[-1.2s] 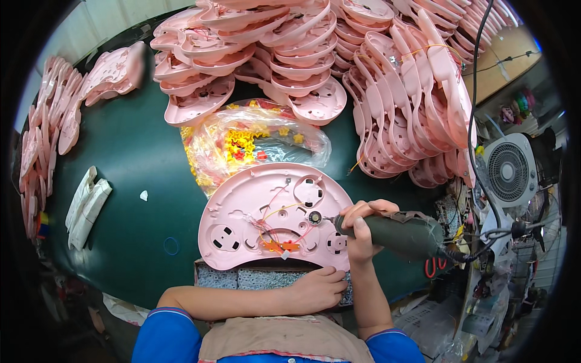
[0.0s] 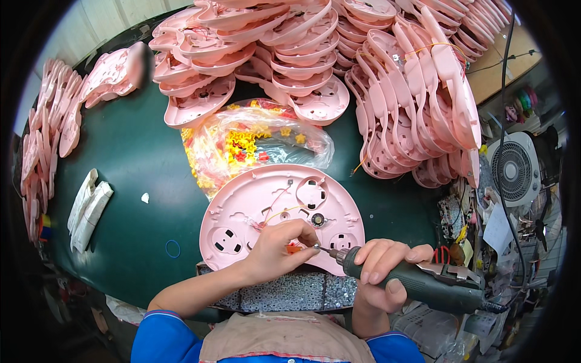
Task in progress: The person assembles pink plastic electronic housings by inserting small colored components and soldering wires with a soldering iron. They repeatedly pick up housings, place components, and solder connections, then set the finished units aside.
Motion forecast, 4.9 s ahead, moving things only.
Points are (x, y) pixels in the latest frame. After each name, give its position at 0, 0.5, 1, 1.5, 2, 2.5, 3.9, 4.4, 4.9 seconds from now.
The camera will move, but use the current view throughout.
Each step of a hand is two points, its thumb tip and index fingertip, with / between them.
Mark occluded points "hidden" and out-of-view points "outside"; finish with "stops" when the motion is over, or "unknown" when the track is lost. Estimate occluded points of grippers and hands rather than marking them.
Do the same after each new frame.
dark green electric screwdriver: (418, 282) (392, 251) (376, 223) (437, 224) stops
left hand: (315, 251)/(311, 242) (316, 244)/(306, 219) (302, 235)/(299, 218) (266, 234)/(266, 227) (247, 248)/(248, 242) (269, 239)/(268, 232) (256, 239)/(265, 229) (250, 240)/(247, 235) (249, 242)/(249, 225)
right hand: (390, 286)/(413, 251) (351, 236)/(376, 213) (337, 216)/(350, 193) (382, 270)/(417, 256) (337, 241)/(333, 237) (295, 219)/(293, 214) (334, 246)/(332, 242) (315, 230)/(316, 227) (315, 232)/(314, 226)

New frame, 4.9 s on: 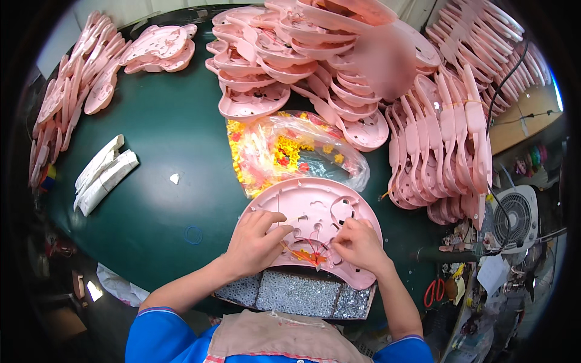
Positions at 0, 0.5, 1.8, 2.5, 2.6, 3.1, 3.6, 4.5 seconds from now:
pink housing with wires and speaker: (311, 222) (303, 153) (199, 104) (185, 112) stops
pink crescent plastic housing: (160, 44) (160, 44) (147, 55) (90, 144) (98, 147) (108, 155) (293, 216) (300, 224)
pink crescent plastic housing: hidden hidden (167, 62) (110, 150) (114, 154) (123, 163) stops
left hand: (279, 243)/(286, 227) (191, 223)/(180, 182) (167, 93)/(165, 91) (133, 183)/(130, 176) (150, 189)/(148, 182) (116, 186)/(115, 178) (303, 270)/(306, 265) (294, 260)/(301, 252)
right hand: (338, 245)/(339, 240) (384, 213)/(379, 203) (237, 166)/(231, 170) (201, 147)/(205, 146) (210, 155)/(212, 149) (301, 201)/(290, 192) (366, 240)/(371, 214) (296, 169)/(295, 154)

